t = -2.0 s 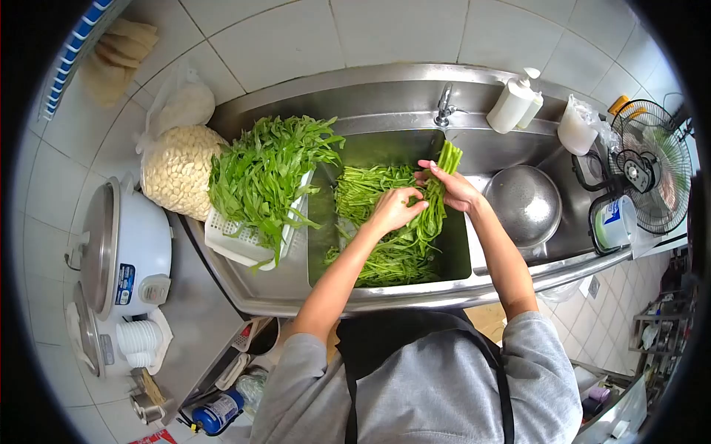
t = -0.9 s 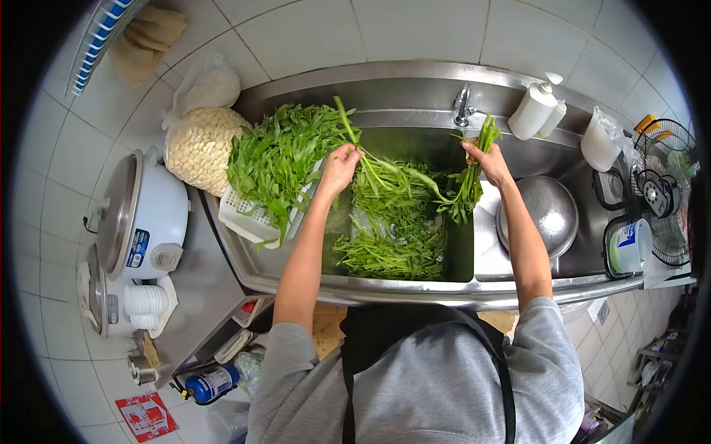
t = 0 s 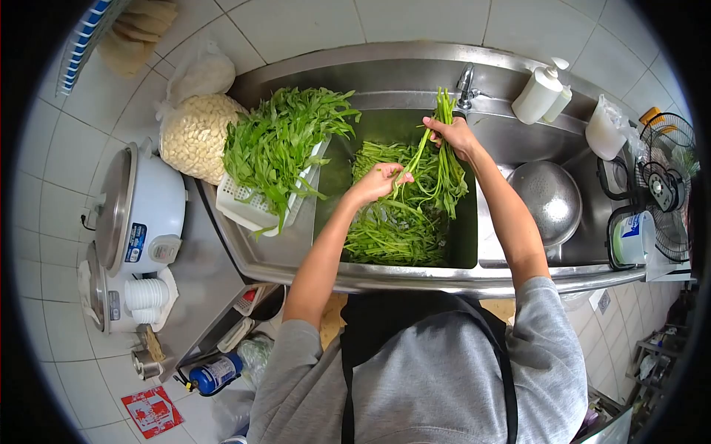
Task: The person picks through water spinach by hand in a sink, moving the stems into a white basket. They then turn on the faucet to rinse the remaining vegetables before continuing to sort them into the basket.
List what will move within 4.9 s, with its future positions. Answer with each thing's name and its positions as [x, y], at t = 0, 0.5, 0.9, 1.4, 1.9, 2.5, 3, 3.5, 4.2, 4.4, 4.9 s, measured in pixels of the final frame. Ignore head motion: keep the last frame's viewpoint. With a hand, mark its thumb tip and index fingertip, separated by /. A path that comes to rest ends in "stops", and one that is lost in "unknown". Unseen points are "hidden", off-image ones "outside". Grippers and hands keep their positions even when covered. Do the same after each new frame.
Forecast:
bunch of water spinach: [446, 161] [448, 164] [452, 157] [422, 196] [425, 180] [427, 177] [434, 170] [458, 171] [432, 169] [431, 169] [440, 161]
left hand: [411, 170]/[413, 177] [401, 166]/[401, 178] [364, 174]/[368, 181] [388, 200]/[384, 201] [405, 207]/[403, 209] [395, 188]/[395, 197] [358, 162]/[364, 170] [361, 180]/[353, 178] [418, 186]/[416, 184] [410, 184]/[406, 181] [391, 182]/[392, 184]
right hand: [423, 119]/[430, 127] [425, 121]/[432, 132] [429, 122]/[436, 133] [405, 161]/[404, 171] [406, 137]/[408, 151] [402, 150]/[414, 155] [414, 132]/[419, 146] [449, 131]/[439, 139] [428, 155]/[406, 139] [426, 155]/[404, 142] [410, 135]/[406, 136]

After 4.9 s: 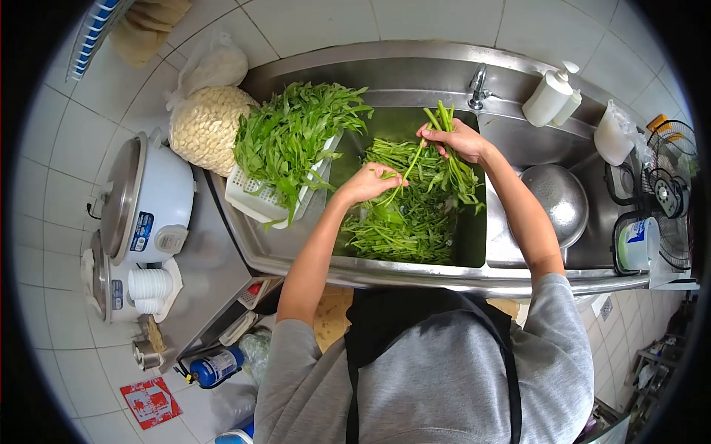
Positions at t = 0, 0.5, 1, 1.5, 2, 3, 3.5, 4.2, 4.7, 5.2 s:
bunch of water spinach: [452, 159] [445, 157] [455, 162] [437, 189] [458, 174] [465, 170] [468, 172] [466, 175] [463, 175] [438, 196]
left hand: [403, 178]/[404, 180] [400, 185]/[397, 191] [356, 174]/[359, 181] [416, 194]/[411, 194] [406, 177]/[400, 178] [409, 207]/[411, 204] [411, 207]/[410, 212] [406, 192]/[411, 199] [370, 185]/[374, 191] [420, 201]/[417, 202]
right hand: [424, 132]/[419, 133] [415, 130]/[418, 137] [424, 134]/[429, 144] [423, 156]/[412, 162] [426, 162]/[430, 167] [437, 131]/[443, 141] [441, 130]/[446, 140] [443, 130]/[446, 140] [442, 143]/[445, 152] [425, 157]/[416, 170]

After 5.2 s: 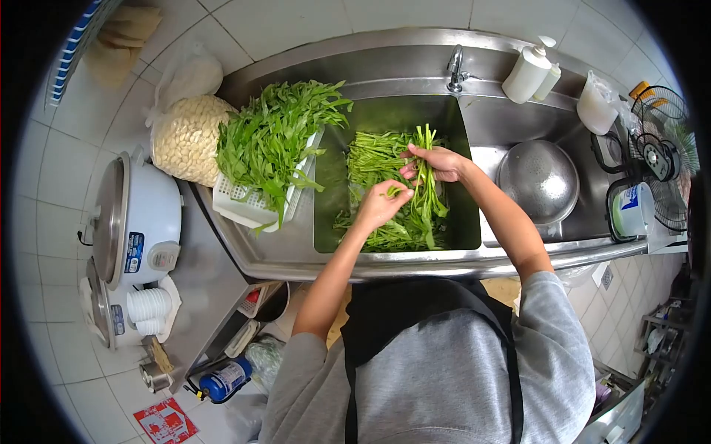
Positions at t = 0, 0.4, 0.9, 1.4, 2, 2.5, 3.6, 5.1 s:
bunch of water spinach: [427, 181] [443, 163] [441, 161] [444, 156] [443, 155] [440, 156] [430, 159] [437, 153]
left hand: [409, 187]/[406, 189] [399, 183]/[397, 188] [398, 186]/[399, 192] [397, 197]/[388, 192] [409, 182]/[409, 184] [405, 176]/[407, 184] [403, 164]/[400, 167] [390, 174]/[391, 179]
right hand: [410, 143]/[402, 157] [410, 140]/[418, 151] [407, 136]/[419, 147] [427, 117]/[422, 136] [411, 129]/[423, 146] [404, 121]/[424, 142] [396, 139]/[410, 151] [412, 135]/[425, 148]

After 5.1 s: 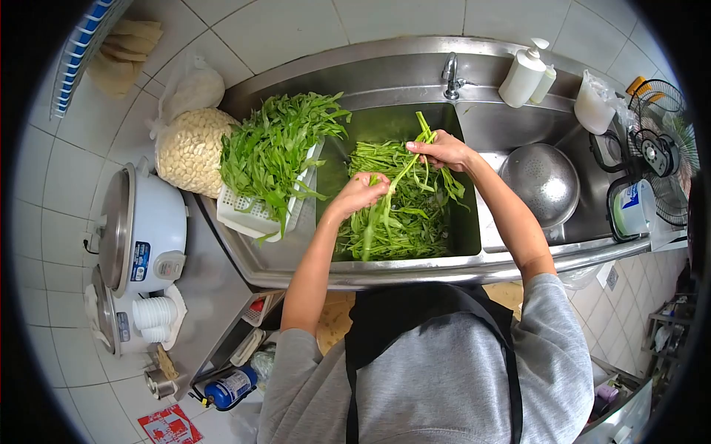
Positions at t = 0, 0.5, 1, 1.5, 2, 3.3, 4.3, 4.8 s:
bunch of water spinach: [433, 161] [427, 163] [416, 166] [432, 165] [415, 171] [425, 173] [422, 179] [414, 182]
left hand: [388, 183]/[389, 188] [387, 177]/[395, 183] [388, 170]/[388, 173] [353, 164]/[357, 178] [402, 171]/[398, 173] [404, 173]/[401, 175] [400, 173]/[395, 174] [413, 185]/[410, 185]
right hand: [407, 145]/[422, 157] [400, 144]/[412, 154] [393, 149]/[406, 157] [416, 126]/[409, 136] [403, 132]/[393, 145] [403, 146]/[404, 165] [414, 141]/[400, 152] [411, 142]/[399, 154]

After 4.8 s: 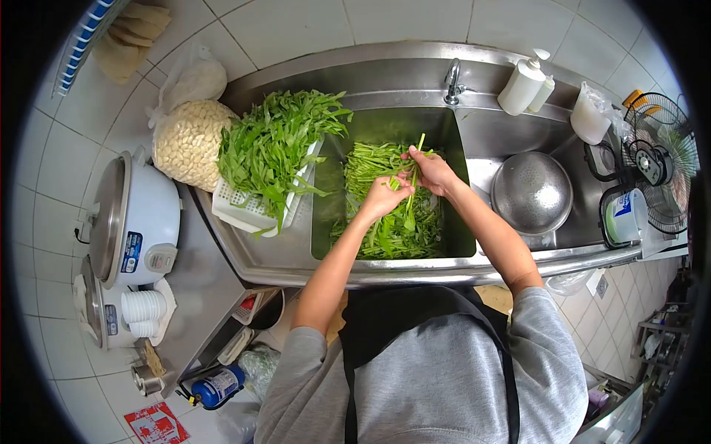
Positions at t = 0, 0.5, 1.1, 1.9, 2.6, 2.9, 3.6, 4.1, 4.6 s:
bunch of water spinach: hidden hidden hidden hidden [382, 162] [395, 157] [410, 143] [416, 116] [442, 132]
left hand: [413, 185]/[409, 185] [410, 186]/[405, 191] [396, 185]/[393, 191] [345, 192]/[349, 203] [365, 190]/[356, 201] [373, 197]/[362, 205] [374, 194]/[363, 200] [406, 162]/[399, 158] [389, 165]/[388, 172]
right hand: [413, 143]/[400, 154] [396, 152]/[414, 170] [398, 157]/[401, 173] [416, 255]/[418, 241] [381, 171]/[381, 162] [386, 157]/[393, 143] [399, 133]/[402, 131] [402, 92]/[405, 95] [415, 103]/[424, 112]

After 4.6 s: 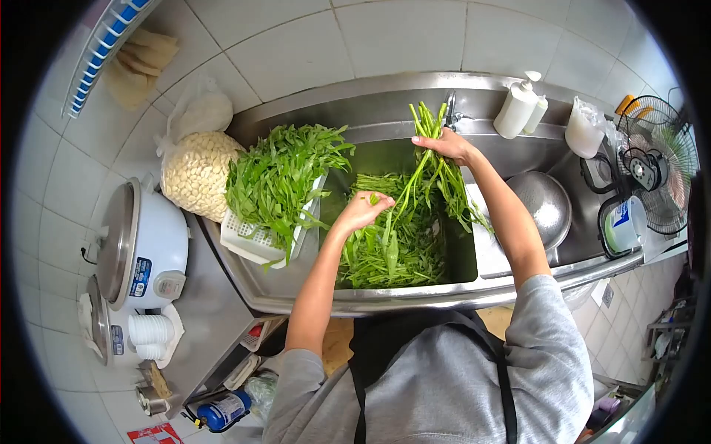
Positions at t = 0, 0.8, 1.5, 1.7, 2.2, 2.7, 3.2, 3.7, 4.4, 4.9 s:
bunch of water spinach: [440, 164] [444, 177] [444, 182] [449, 181] [439, 189] [438, 188] [433, 181] [427, 191] [453, 190] [439, 191]
left hand: [391, 198]/[390, 204] [403, 202]/[391, 192] [405, 208]/[395, 203] [388, 205]/[377, 203] [405, 200]/[400, 202] [399, 194]/[402, 209] [364, 187]/[374, 200] [388, 187]/[384, 191] [370, 227]/[359, 222] [405, 216]/[402, 218]
right hand: [414, 138]/[422, 145] [413, 139]/[428, 149] [415, 145]/[439, 150] [423, 142]/[433, 148] [412, 151]/[422, 161] [406, 145]/[418, 160] [406, 138]/[415, 152] [398, 165]/[406, 168] [442, 152]/[442, 155] [421, 161]/[427, 163]

